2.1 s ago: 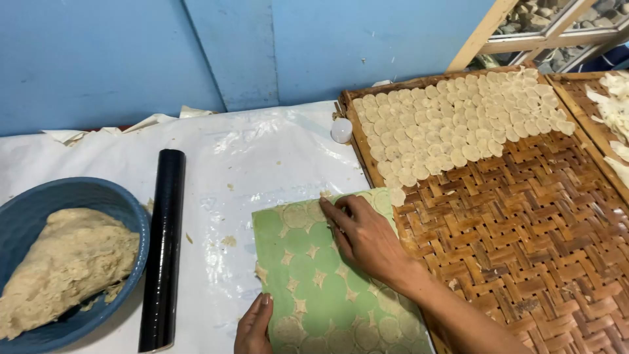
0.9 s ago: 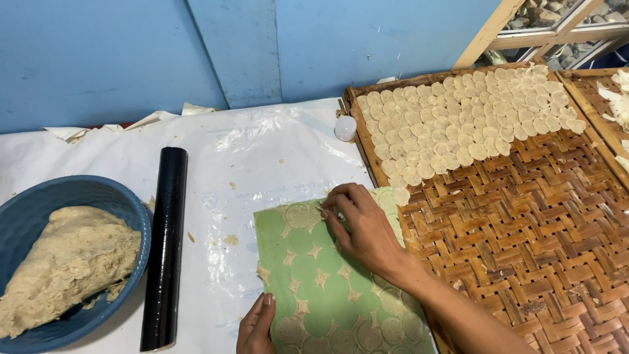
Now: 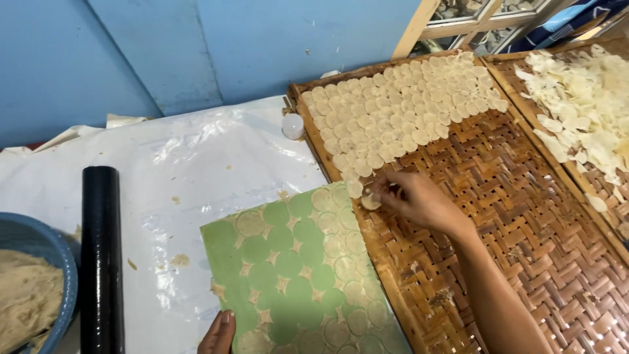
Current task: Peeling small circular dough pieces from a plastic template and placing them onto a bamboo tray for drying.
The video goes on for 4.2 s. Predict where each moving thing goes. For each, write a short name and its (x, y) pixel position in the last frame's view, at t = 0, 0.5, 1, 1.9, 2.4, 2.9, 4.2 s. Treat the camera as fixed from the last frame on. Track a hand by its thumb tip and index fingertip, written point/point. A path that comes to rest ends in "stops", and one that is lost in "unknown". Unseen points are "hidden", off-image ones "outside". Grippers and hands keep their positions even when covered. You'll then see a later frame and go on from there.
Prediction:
round dough piece: (371, 202) (368, 181) (366, 179) stops
round dough piece: (250, 223) (250, 223) (250, 223) (250, 223) (250, 223) (250, 223) (245, 238)
left hand: (230, 321)/(238, 315) (227, 322)/(235, 315) (229, 323)/(233, 313) (229, 321)/(242, 303) (229, 323)/(246, 306) (229, 324)/(241, 307) (230, 319)/(249, 305)
right hand: (381, 200)/(375, 192) (374, 181)/(373, 174) (370, 178)/(364, 164) (254, 252)/(255, 229) (252, 252)/(251, 240) (283, 229)/(275, 211) (243, 247)/(245, 239)

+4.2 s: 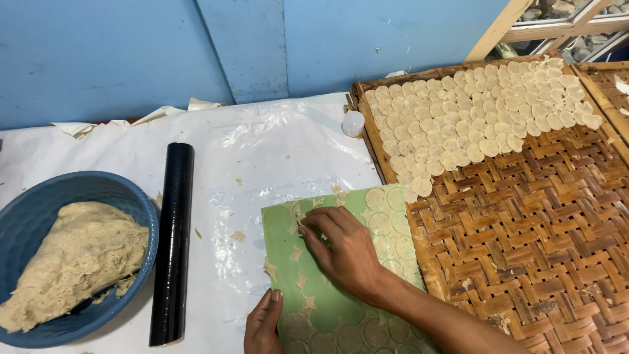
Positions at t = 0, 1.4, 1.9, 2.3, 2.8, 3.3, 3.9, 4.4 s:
green plastic template sheet: (345, 278) (339, 275) (341, 274) (341, 274) (348, 266) (344, 258) stops
round dough piece: (302, 222) (448, 179) stops
round dough piece: (375, 200) (375, 200) (375, 200) (375, 200) (375, 200) (388, 178) (391, 177) (393, 187)
left hand: (278, 295)/(296, 286) (273, 296)/(281, 289) (274, 296)/(282, 286) (273, 297)/(281, 285) (276, 282)/(289, 270) (275, 258)/(290, 253) stops
right hand: (304, 229)/(306, 223) (451, 180)/(452, 175) (454, 185)/(456, 170) (462, 180)/(461, 166) (429, 196)/(428, 185) (397, 192)/(394, 166) (394, 183)/(398, 176) (400, 191)/(397, 182)

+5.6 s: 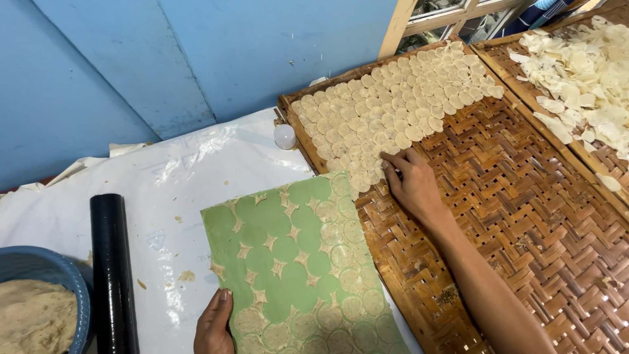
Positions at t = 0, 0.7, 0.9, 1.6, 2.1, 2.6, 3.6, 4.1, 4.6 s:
green plastic template sheet: (296, 273) (296, 276) (299, 277) (299, 277) (298, 277) (298, 275) (296, 254) (301, 251) (303, 252)
round dough piece: (328, 212) (321, 212) (324, 216) (331, 219) (382, 204) (398, 160) stops
round dough piece: (333, 235) (333, 235) (333, 235) (333, 235) (333, 235) (333, 235) (333, 235) (346, 207) (340, 217)
left hand: (227, 300)/(237, 286) (226, 298)/(243, 284) (228, 298)/(245, 285) (227, 298)/(243, 284) (227, 299)/(241, 284) (228, 297)/(241, 284) (224, 270)/(234, 257) (232, 262)/(249, 256) (232, 262)/(250, 257)
right hand: (385, 166)/(383, 156) (331, 218)/(323, 203) (328, 217)/(330, 212) (340, 220)/(336, 213) (390, 202)/(387, 194) (397, 161)/(398, 156) (373, 184)/(370, 172) (347, 212)/(339, 195) (341, 223)/(344, 216)

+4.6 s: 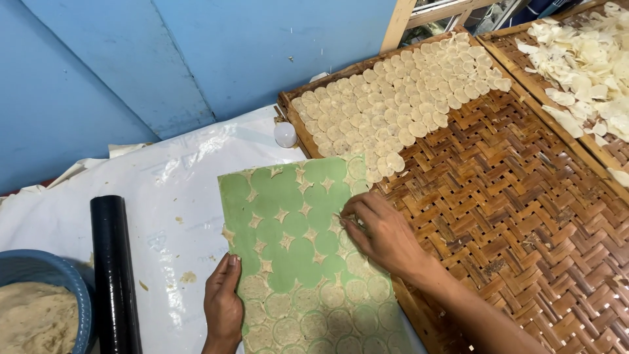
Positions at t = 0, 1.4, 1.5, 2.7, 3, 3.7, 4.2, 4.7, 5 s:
round dough piece: (341, 217) (410, 149) (411, 149) (406, 153) stops
round dough piece: hidden (359, 170) (359, 170) (359, 170) (360, 171) (366, 172) (369, 180) (421, 148) (417, 155)
right hand: (343, 223)/(346, 215) (408, 152)/(411, 147) (411, 151)/(411, 146) (368, 176)/(367, 158) (372, 182)/(363, 166) (369, 174)/(372, 157) (371, 182)/(371, 172) (423, 150)/(425, 141) (419, 156)/(419, 152)

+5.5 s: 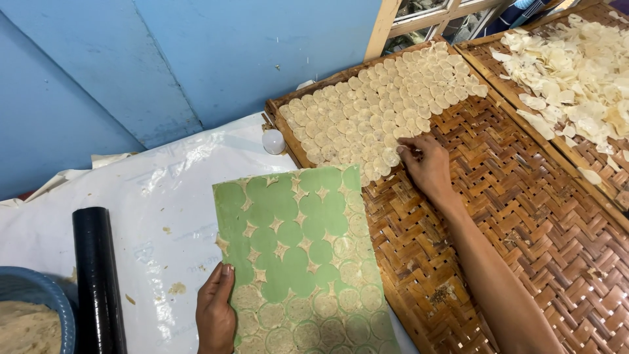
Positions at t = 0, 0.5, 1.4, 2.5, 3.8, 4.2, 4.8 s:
round dough piece: (354, 201) (354, 201) (352, 200) (398, 184) (412, 139) (407, 149) (407, 149)
right hand: (401, 150)/(401, 141) (404, 148)/(404, 143) (365, 204)/(356, 183) (409, 185)/(407, 177) (420, 146)/(411, 132) (380, 193)/(372, 185) (372, 231)/(361, 217)

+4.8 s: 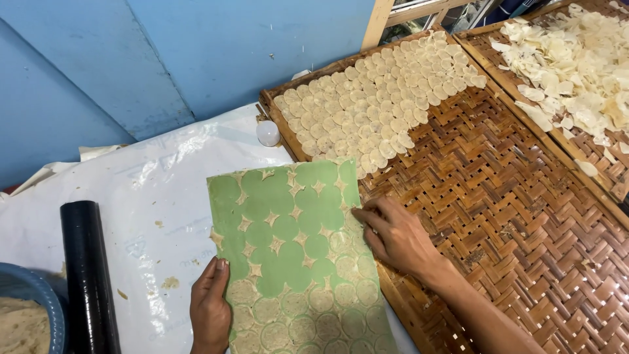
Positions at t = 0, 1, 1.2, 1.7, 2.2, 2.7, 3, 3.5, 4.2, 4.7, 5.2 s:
green plastic template sheet: (294, 255) (294, 256) (294, 256) (296, 258) (295, 258) (295, 258) (294, 257) (297, 259) (299, 258) (289, 247) (286, 237)
round dough piece: (355, 219) (357, 221) (355, 221) (358, 223) (355, 224) (358, 227) (364, 230) (408, 156) (419, 132) stops
left hand: (222, 267)/(236, 260) (222, 268)/(239, 267) (221, 269)/(238, 264) (223, 269)/(241, 262) (223, 269)/(240, 262) (222, 268)/(240, 261) (222, 269)/(239, 264) (224, 268)/(238, 259) (225, 268)/(239, 261) (214, 267)/(226, 255) (207, 245)/(225, 234)
right hand: (368, 225)/(357, 211) (364, 225)/(362, 218) (364, 227)/(354, 213) (366, 229)/(361, 221) (359, 228)/(354, 217) (358, 230)/(357, 214) (370, 231)/(367, 226) (413, 155)/(411, 149) (420, 132)/(422, 120) (417, 133)/(425, 115) (356, 201)/(344, 182)

